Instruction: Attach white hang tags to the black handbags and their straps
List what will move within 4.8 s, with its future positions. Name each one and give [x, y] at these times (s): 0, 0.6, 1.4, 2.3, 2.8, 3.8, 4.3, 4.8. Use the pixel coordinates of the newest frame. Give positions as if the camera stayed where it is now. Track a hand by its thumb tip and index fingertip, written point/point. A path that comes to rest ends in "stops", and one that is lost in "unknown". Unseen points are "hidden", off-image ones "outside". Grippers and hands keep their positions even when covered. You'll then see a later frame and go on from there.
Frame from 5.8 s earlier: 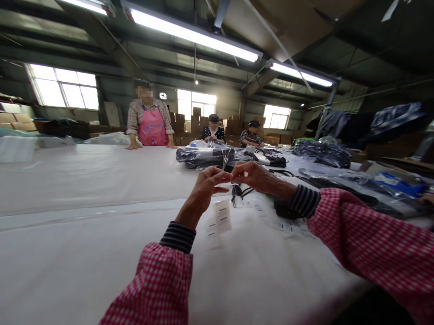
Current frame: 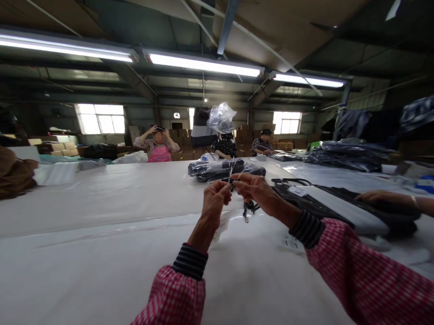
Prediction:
bunch of white hang tags on strings: [218, 230] [230, 220] [240, 225] [236, 232] [232, 228] [228, 237] [227, 241] [225, 236]
white barcode hang tag: [227, 209] [241, 213] hidden hidden hidden hidden hidden hidden
translucent white wrapping bag: hidden hidden [347, 212] [347, 212] [347, 212] [354, 205] [349, 206] [328, 197]
left hand: [233, 185]/[229, 190] [243, 186]/[239, 191] [247, 186]/[242, 187] [251, 188]/[247, 192] [255, 191]/[254, 196] [241, 220]/[243, 223] [269, 243]/[272, 243] [264, 240]/[266, 239]
right hand: [234, 183]/[231, 179] [236, 180]/[242, 182] [319, 244]/[316, 245] [291, 207]/[294, 209] [311, 225]/[305, 219] [376, 235]/[361, 233] [365, 247]/[360, 250] [347, 215]/[338, 213]

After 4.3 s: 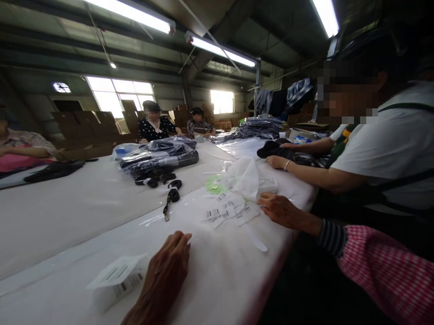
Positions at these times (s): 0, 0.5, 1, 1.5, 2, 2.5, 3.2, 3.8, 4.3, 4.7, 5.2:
bunch of white hang tags on strings: [118, 282] [115, 275] [116, 276] [117, 275] [117, 276] [116, 277] [106, 275] [96, 273] [95, 288] [104, 289] [99, 281]
translucent white wrapping bag: [250, 180] [240, 173] [247, 178] [247, 178] [247, 178] [247, 178] [247, 178] hidden hidden hidden hidden
white barcode hang tag: [235, 207] [235, 207] [235, 207] [235, 207] [235, 207] [235, 207] [207, 212] [158, 235] [134, 266] [143, 264] hidden
left hand: [185, 246]/[192, 241] [180, 246]/[187, 239] [182, 244]/[188, 239] [183, 244]/[189, 244] [184, 244]/[190, 244] [182, 243]/[189, 240] [123, 214]/[134, 201] [99, 203]/[109, 194] [115, 210]/[120, 201] [125, 216]/[138, 209] [106, 210]/[114, 198]
right hand: [264, 207]/[262, 210] [256, 183]/[251, 183] [260, 222]/[262, 209] [267, 219]/[270, 217] [269, 215]/[269, 216] [269, 213]/[267, 215] [232, 164]/[231, 168] [171, 175]/[175, 180] [140, 191]/[139, 195] [141, 191]/[140, 195] [215, 180]/[211, 183]

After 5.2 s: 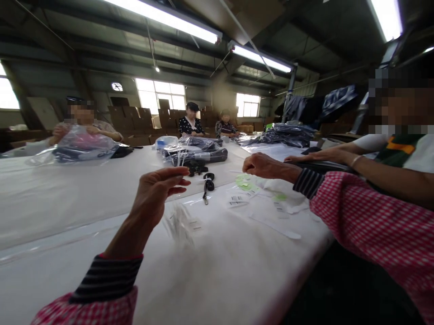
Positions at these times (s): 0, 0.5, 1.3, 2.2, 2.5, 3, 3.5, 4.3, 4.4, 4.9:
bunch of white hang tags on strings: [182, 225] [180, 227] [176, 227] [175, 227] [174, 226] [170, 228] [176, 237] [170, 247] [169, 250] [170, 245]
white barcode hang tag: [237, 200] [237, 200] [237, 200] [235, 200] [237, 192] [234, 194] [218, 178] [208, 169] [211, 173] [208, 199]
left hand: [187, 178]/[188, 171] [186, 181]/[187, 174] [181, 180]/[185, 172] [181, 180]/[186, 171] [177, 177]/[183, 169] [177, 176]/[182, 168] [189, 188]/[191, 182] [191, 188]/[191, 191] [191, 189]/[190, 193] [190, 195]/[189, 199]
right hand: [254, 173]/[249, 175] [246, 199]/[245, 197] [242, 195]/[243, 198] [241, 201]/[243, 204] [242, 190]/[244, 195] [240, 193]/[243, 197] [223, 178]/[224, 183] [212, 169]/[213, 171] [214, 174]/[215, 176] [227, 199]/[232, 201]

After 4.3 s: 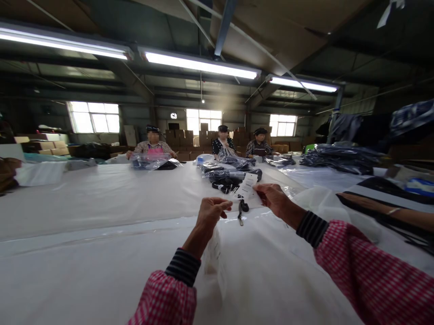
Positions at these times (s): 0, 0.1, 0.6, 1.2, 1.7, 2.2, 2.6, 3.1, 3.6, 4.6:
bunch of white hang tags on strings: [214, 255] [213, 258] [213, 254] [209, 261] [210, 261] [204, 258] [206, 251] [207, 250] [219, 254] [224, 262]
white barcode hang tag: [248, 187] [250, 191] [245, 217] [240, 211] hidden hidden hidden hidden hidden hidden
left hand: [234, 203]/[233, 206] [234, 204]/[233, 208] [231, 209]/[230, 213] [230, 208]/[228, 212] [233, 208]/[233, 212] [230, 201]/[228, 204] [225, 195]/[222, 198] [216, 189]/[214, 192] [230, 195]/[230, 199] [230, 197]/[229, 200]
right hand: [252, 188]/[253, 190] [254, 193]/[254, 195] [265, 221]/[271, 224] [255, 201]/[254, 203] [234, 206]/[235, 209] [244, 199]/[243, 202] [253, 199]/[253, 202] [254, 201]/[254, 204] [236, 209]/[237, 214] [230, 212]/[232, 216]

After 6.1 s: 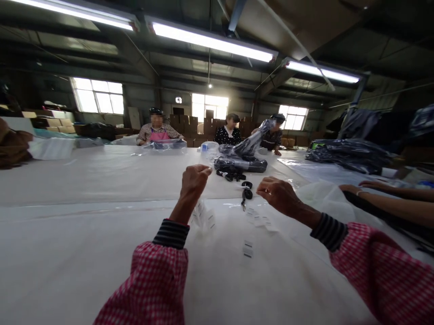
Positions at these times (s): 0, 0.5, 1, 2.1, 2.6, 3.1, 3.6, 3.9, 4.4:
bunch of white hang tags on strings: [203, 219] hidden hidden hidden hidden hidden [212, 222] [215, 231] [211, 229]
white barcode hang tag: [248, 249] [248, 249] [248, 249] [248, 249] [249, 251] [251, 220] [239, 210] [234, 209] [232, 209]
left hand: [209, 172]/[213, 171] [238, 199]/[239, 199] [232, 196]/[232, 199] [232, 204]/[235, 203] [231, 201]/[234, 201] [233, 196]/[234, 198] [242, 196]/[238, 202] [235, 198]/[230, 202] [234, 195]/[229, 200]
right hand: [259, 191]/[259, 196] [243, 198]/[244, 202] [255, 195]/[251, 194] [259, 232]/[261, 237] [268, 254]/[259, 261] [255, 223]/[261, 230] [245, 205]/[251, 212] [242, 206]/[247, 212] [247, 204]/[248, 208]

